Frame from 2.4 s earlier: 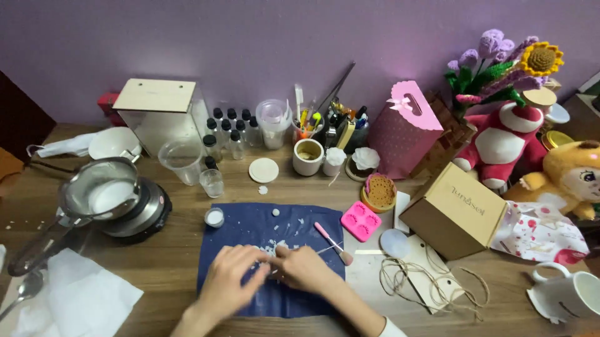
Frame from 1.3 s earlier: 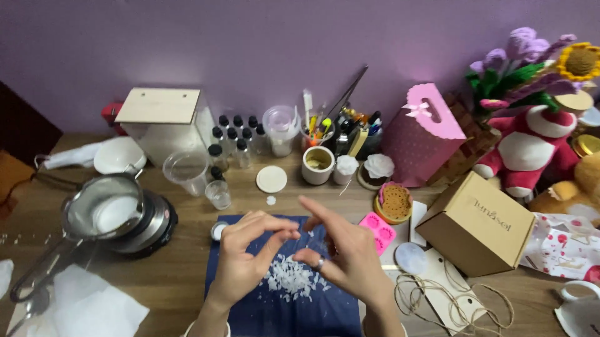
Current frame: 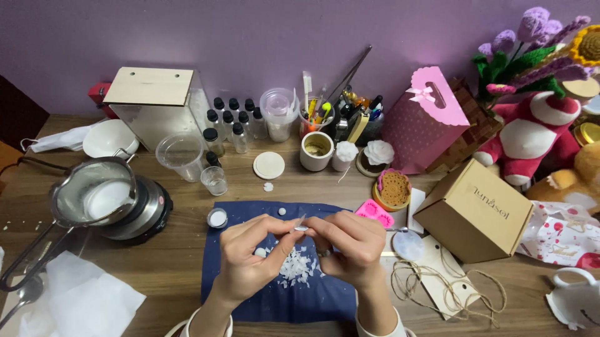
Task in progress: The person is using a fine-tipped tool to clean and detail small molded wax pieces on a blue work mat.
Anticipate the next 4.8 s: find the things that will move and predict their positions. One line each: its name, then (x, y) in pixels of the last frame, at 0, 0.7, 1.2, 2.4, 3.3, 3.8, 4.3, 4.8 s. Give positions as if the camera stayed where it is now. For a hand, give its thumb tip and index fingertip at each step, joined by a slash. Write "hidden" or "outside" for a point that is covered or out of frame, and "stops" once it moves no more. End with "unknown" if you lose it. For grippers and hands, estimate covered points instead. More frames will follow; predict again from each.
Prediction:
small white wax piece: (301, 227) (298, 226) (294, 242) (299, 232) (294, 237) stops
left hand: (300, 232)/(295, 230) (292, 232)/(295, 233) (290, 241)/(288, 250) (295, 232)/(292, 239) (288, 238)/(293, 241) (284, 236)/(287, 242) (288, 239)/(285, 249) (287, 233)/(290, 237)
right hand: (316, 225)/(307, 227) (339, 221)/(323, 218) (327, 238)/(296, 233) (333, 229)/(302, 224) (321, 242)/(297, 232) (326, 232)/(310, 221) (320, 255)/(295, 234) (319, 244)/(293, 229)

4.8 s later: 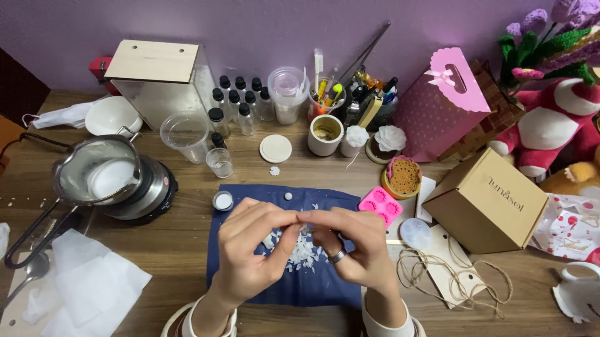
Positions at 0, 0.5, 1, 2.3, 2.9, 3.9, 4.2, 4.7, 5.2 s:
small white wax piece: (301, 223) (301, 225) (310, 239) (299, 208) (308, 218) (299, 231) (303, 243) (313, 254) (305, 234)
left hand: (298, 220)/(301, 225) (297, 224)/(300, 229) (305, 232)/(306, 243) (296, 211)/(299, 210) (301, 217)/(310, 212) (303, 235)/(299, 239) (310, 244)/(302, 246) (320, 253)/(312, 261) (298, 235)/(299, 244)
right hand: (329, 232)/(304, 216) (334, 245)/(305, 222) (345, 204)/(334, 199) (322, 221)/(305, 205) (350, 232)/(311, 217) (325, 231)/(301, 228) (322, 237)/(304, 236) (338, 235)/(316, 226) (330, 233)/(310, 221)

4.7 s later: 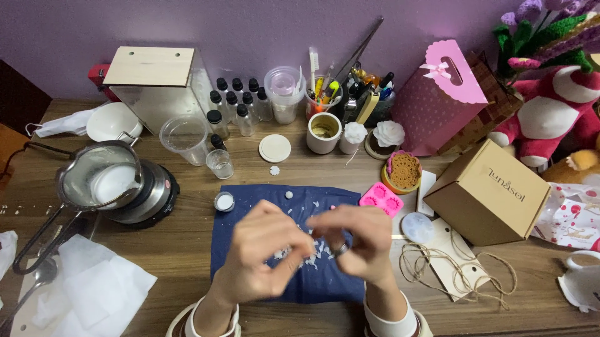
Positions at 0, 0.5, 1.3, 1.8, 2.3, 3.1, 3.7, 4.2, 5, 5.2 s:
small white wax piece: (310, 249) (302, 230) (307, 251) (310, 247) (309, 228) (305, 220) (303, 231) (304, 234) hidden hidden
left hand: (317, 248)/(310, 256) (295, 231)/(296, 240) (306, 247)/(302, 257) (307, 246)/(301, 258) (305, 228)/(309, 222) (297, 219)/(302, 223) (296, 235)/(300, 233) (299, 237)/(298, 236) (297, 239)/(293, 236) (298, 267)/(300, 226)
right hand: (336, 230)/(313, 222) (326, 228)/(306, 217) (312, 259)/(306, 245) (314, 249)/(313, 245) (314, 230)/(315, 229) (319, 228)/(309, 212) (318, 228)/(308, 229) (314, 232)/(305, 237) (314, 236)/(311, 234) (310, 236)/(313, 234)

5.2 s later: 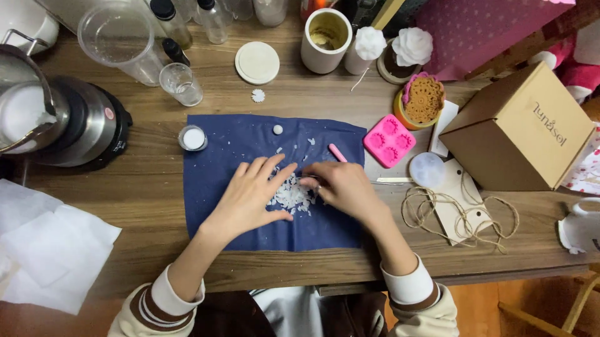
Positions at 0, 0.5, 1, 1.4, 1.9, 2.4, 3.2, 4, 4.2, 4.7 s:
white wax shavings: (293, 195) (293, 195) (294, 194) (288, 195) (278, 203) (278, 202) (279, 182) (272, 180) (279, 177) (294, 173)
left hand: (291, 214)/(293, 168) (293, 195)/(294, 185) (276, 180)/(290, 183) (269, 209)/(285, 180) (245, 215)/(248, 192) (267, 224)/(274, 215) (275, 209)/(274, 177) (273, 162)/(275, 169) (274, 154)/(279, 166) (296, 155)/(284, 181)
right hand: (305, 181)/(309, 177) (347, 177)/(353, 169) (313, 206)/(310, 186) (286, 231)/(293, 165) (284, 262)/(279, 177) (279, 236)/(283, 178) (280, 213)/(286, 178) (282, 202)/(269, 179) (285, 187)/(273, 169) (308, 175)/(300, 163)

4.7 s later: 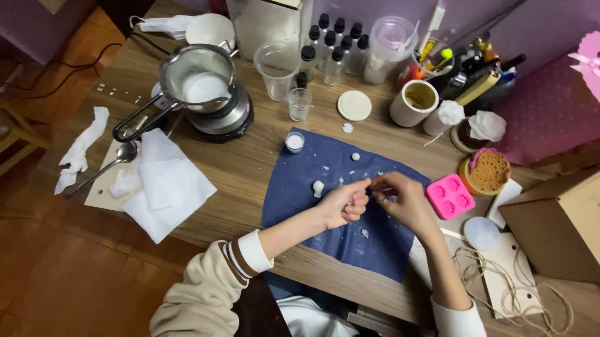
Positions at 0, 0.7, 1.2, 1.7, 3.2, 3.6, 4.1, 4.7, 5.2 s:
white wax shavings: (352, 202) (293, 132) (194, 46) (350, 202) stops
left hand: (369, 179)/(353, 197) (299, 98)/(293, 114) (183, 18)/(198, 29) (200, 50)/(210, 49) (336, 205)/(335, 169) (323, 193)/(338, 173) (338, 220)/(343, 190) (324, 211)/(331, 196) (334, 228)/(339, 185)
right hand: (376, 196)/(373, 184) (370, 199)/(368, 190) (368, 198)/(367, 191) (377, 186)/(375, 175) (335, 211)/(337, 181) (395, 203)/(394, 192) (376, 212)/(373, 206) (346, 217)/(358, 214) (360, 231)/(373, 210)

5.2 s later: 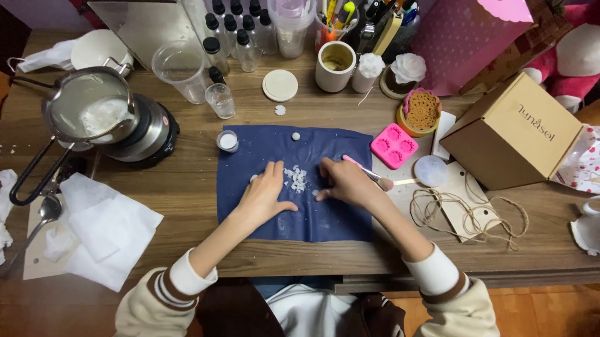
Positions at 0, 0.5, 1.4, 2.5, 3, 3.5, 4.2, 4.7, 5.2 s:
white wax shavings: (296, 178) (293, 176) (293, 177) (259, 169) (256, 170) (257, 172) (265, 168) (279, 175) (138, 118)
left hand: (292, 208)/(283, 166) (288, 196)/(284, 165) (290, 179)/(292, 175) (266, 146)/(262, 160) (263, 149)/(262, 160) (265, 151)/(263, 162) (270, 152)/(273, 155) (277, 154)/(284, 162) (125, 84)/(136, 119)
right hand: (317, 202)/(325, 178) (296, 198)/(299, 166) (296, 187)/(298, 176) (287, 188)/(292, 176) (294, 177)/(293, 176) (298, 169)/(295, 165) (290, 178)/(291, 173) (282, 182)/(276, 173) (291, 175)/(288, 173)

